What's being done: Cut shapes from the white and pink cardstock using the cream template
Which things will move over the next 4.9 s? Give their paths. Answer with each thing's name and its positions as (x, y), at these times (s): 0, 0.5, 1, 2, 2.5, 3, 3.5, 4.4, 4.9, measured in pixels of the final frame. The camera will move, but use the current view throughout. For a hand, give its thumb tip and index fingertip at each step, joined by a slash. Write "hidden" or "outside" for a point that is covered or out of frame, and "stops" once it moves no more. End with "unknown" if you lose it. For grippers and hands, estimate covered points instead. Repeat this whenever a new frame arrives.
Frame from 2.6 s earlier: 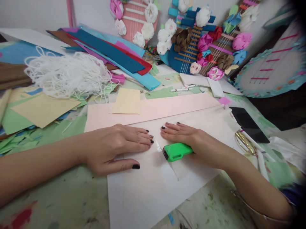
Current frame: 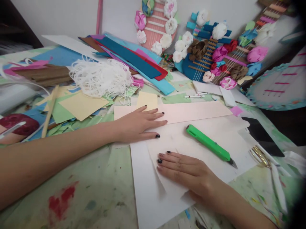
green utility knife: (210, 145) (210, 145) (210, 145) (210, 145) (210, 145) (210, 145) (210, 145) (201, 138) (271, 146)
small pale pink paper piece: (167, 172) (169, 168) (172, 162) (158, 115) (157, 118) stops
left hand: (157, 134)/(166, 123) (157, 135)/(166, 124) (157, 134)/(168, 122) (153, 117)/(150, 114) (154, 118)/(150, 117) (153, 117)/(147, 118) (152, 116)/(148, 116) (151, 117)/(146, 118) (147, 117)/(152, 103)
right hand: (177, 178)/(157, 169) (180, 177)/(159, 171) (184, 170)/(162, 165) (178, 125)/(170, 111) (182, 160)/(174, 144) (183, 160)/(174, 145) (184, 161)/(174, 145) (203, 143)/(200, 130) (280, 139)/(269, 127)

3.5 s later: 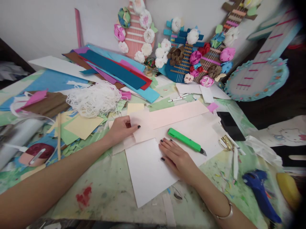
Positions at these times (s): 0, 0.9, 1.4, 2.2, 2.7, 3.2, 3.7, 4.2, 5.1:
green utility knife: (185, 141) (180, 137) (215, 141) (211, 142) (206, 144) (202, 141) (191, 140) (178, 143) (164, 165)
left hand: (139, 127)/(137, 126) (138, 127)/(135, 128) (136, 128)/(138, 115) (141, 137)/(154, 139) (142, 137)/(155, 139) (140, 137)/(155, 139) (151, 136)/(158, 132) (150, 147)/(150, 150) (144, 156)/(145, 163)
right hand: (165, 157)/(157, 147) (181, 141)/(179, 131) (217, 137)/(214, 128) (214, 133)/(211, 133) (219, 125)/(209, 135) (199, 145)/(209, 128) (204, 131)/(201, 130) (189, 141)/(186, 135) (173, 170)/(164, 167)

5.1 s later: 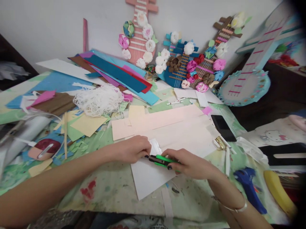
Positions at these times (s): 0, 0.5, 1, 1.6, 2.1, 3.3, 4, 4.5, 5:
green utility knife: (163, 161) (179, 137) (178, 133) (175, 132) (172, 133) (168, 133) (171, 133) (166, 131) (170, 134)
small pale pink paper piece: (143, 129) (144, 132) (143, 132) (143, 133) (143, 133) (144, 134) stops
left hand: (145, 153)/(146, 158) (144, 129)/(147, 131) (143, 134)/(151, 138) (143, 130)/(149, 131) (143, 132)/(151, 135) (141, 131)/(152, 134) stops
right hand: (171, 165)/(163, 162) (179, 143)/(179, 138) (184, 138)/(179, 133) (182, 135)/(176, 131) (179, 135)/(172, 132) (174, 132)/(164, 130) (176, 132)/(167, 129) (171, 130)/(161, 128) (176, 133)/(166, 131)

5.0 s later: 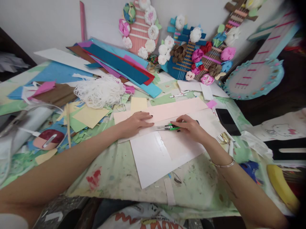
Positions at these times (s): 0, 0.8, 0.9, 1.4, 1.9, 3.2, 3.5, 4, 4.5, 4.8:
green utility knife: (174, 127) (175, 129) (175, 128) (169, 128) (170, 128) (168, 129) (170, 130) (169, 131) (165, 130) (168, 132)
right hand: (180, 126)/(169, 124) (182, 129)/(171, 125) (182, 129)/(171, 125) (176, 128)/(165, 125) (176, 129)/(166, 124) (173, 130)/(165, 127) (175, 131)/(167, 127) (174, 132)/(166, 128) (171, 132)/(162, 128) (173, 133)/(165, 129)

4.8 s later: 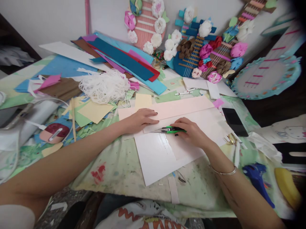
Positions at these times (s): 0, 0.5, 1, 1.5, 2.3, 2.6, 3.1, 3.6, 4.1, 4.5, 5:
green utility knife: (173, 130) (167, 130) (164, 129) (166, 131) (169, 135) (199, 129) (203, 130) (205, 130) (207, 129) stops
small pale pink paper piece: (151, 126) (151, 126) (151, 126) (150, 126) (148, 120) (145, 115) (145, 112) (151, 109) (157, 106) (156, 104) (156, 102)
left hand: (151, 121)/(159, 123) (151, 121)/(159, 123) (151, 121)/(159, 124) (151, 122)/(159, 123) (148, 112)/(155, 110) (145, 110)/(145, 103) (143, 110)/(142, 106) (152, 108)/(152, 106) (161, 107)/(161, 105) (160, 106)/(160, 105) (162, 104)/(163, 105)
right hand: (179, 131)/(170, 127) (173, 131)/(164, 127) (169, 131)/(161, 127) (172, 133)/(163, 129) (179, 136)/(169, 132) (199, 134)/(196, 127) (203, 134)/(201, 128) (205, 133)/(203, 127) (207, 134)/(206, 127) (209, 133)/(207, 127) (210, 133)/(208, 127)

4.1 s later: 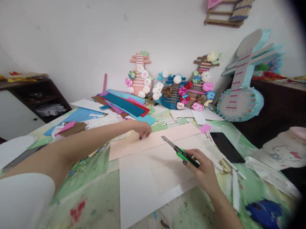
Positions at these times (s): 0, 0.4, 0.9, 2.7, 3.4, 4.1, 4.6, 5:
green utility knife: (184, 155) (184, 155) (186, 155) (195, 147) (193, 153) (191, 162) (182, 167) (180, 164)
small pale pink paper piece: (142, 137) (141, 135) (141, 134) (149, 123) (147, 122) stops
cream template card: (133, 136) (133, 136) (132, 137) (140, 136) (140, 134) (130, 133) stops
left hand: (148, 137)/(150, 136) (148, 136)/(149, 135) (150, 135)/(151, 135) (145, 116)/(144, 112) (128, 139)/(128, 135) (128, 146)/(128, 146) (133, 162)/(135, 165) (134, 162)/(134, 167)
right hand: (185, 160)/(183, 154) (186, 160)/(183, 153) (186, 160)/(184, 153) (196, 153)/(196, 146) (191, 154)/(192, 149) (186, 156)/(187, 154) (176, 160)/(178, 157) (174, 162)/(175, 157)

